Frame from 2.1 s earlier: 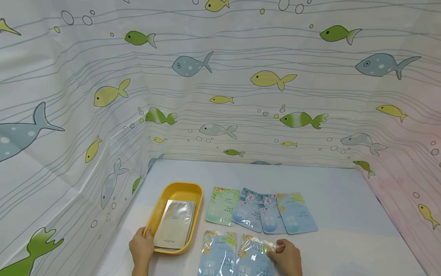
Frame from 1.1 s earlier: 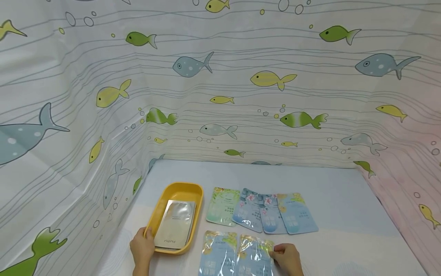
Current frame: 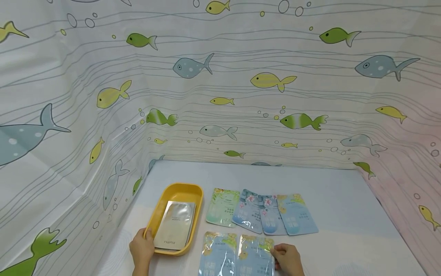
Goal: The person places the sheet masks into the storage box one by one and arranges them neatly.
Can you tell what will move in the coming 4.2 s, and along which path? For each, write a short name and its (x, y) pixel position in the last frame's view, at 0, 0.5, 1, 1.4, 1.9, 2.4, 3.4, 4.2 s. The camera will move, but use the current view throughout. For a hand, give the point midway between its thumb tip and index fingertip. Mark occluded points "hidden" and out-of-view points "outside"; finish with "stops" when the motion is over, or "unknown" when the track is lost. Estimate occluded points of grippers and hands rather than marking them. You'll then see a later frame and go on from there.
light blue sheet mask packet with yellow top: (255, 258) (254, 258) (253, 254) (246, 242) (227, 229) (212, 224) (185, 221) (181, 224)
right hand: (269, 255) (269, 255) (266, 242) (258, 228) (239, 215) (224, 208) (198, 208) (191, 211)

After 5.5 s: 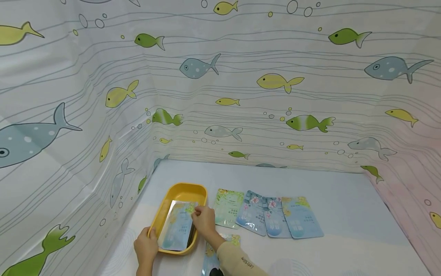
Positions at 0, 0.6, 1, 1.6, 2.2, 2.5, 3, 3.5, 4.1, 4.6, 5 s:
light blue sheet mask packet with yellow top: (212, 259) (212, 259) (212, 259) (212, 259) (212, 259) (212, 259) (212, 259) (212, 259) (212, 259) (222, 256) (223, 257)
right hand: (189, 213) (189, 214) (199, 220) (215, 234) (224, 238) (229, 242) (235, 246) (233, 253) stops

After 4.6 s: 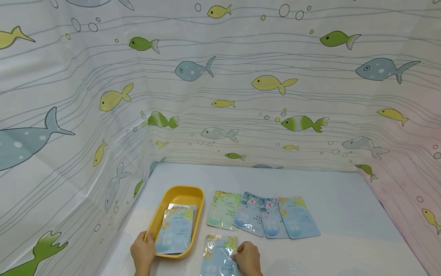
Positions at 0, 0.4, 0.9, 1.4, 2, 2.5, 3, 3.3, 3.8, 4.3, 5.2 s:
light blue sheet mask packet with yellow top: (219, 258) (220, 259) (220, 256) (220, 247) (211, 232) (199, 226) (189, 223) (183, 220) (179, 225) (176, 228) (175, 230)
right hand: (231, 257) (232, 256) (231, 250) (230, 237) (222, 222) (211, 216) (201, 213) (195, 210) (187, 215) (185, 217) (191, 221)

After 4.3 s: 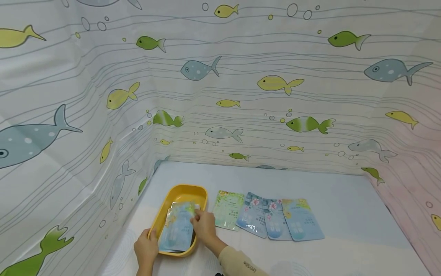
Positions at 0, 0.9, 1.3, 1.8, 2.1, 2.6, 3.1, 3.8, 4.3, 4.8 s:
right hand: (188, 216) (194, 220) (200, 238) (202, 247) (212, 243) (232, 242) (254, 234) (282, 221) (306, 212) (311, 215)

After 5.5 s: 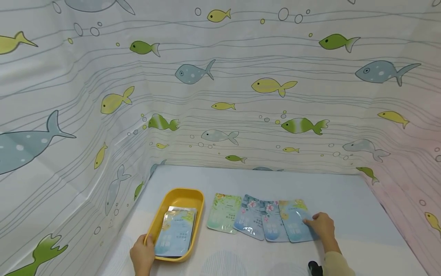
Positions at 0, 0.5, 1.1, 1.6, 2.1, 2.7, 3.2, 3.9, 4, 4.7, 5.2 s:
light blue sheet mask packet with yellow top: (298, 220) (298, 220) (299, 221) (302, 227) (301, 225) (295, 216) (273, 210) (214, 215) (209, 215) (196, 216) (186, 217)
right hand: (308, 222) (309, 226) (311, 226) (311, 225) (313, 225) (308, 216) (284, 210) (223, 208) (219, 209) (204, 210) (194, 211)

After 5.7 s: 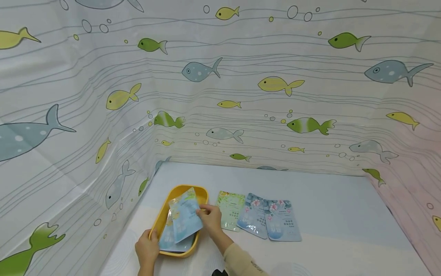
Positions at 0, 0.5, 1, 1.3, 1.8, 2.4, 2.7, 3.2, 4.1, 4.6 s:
light blue sheet mask packet with yellow top: (185, 215) (180, 221) (177, 224) stops
right hand: (193, 210) (187, 214) (186, 218) (184, 224) (183, 229) (183, 231) (183, 229) (182, 226) (213, 217) (235, 213)

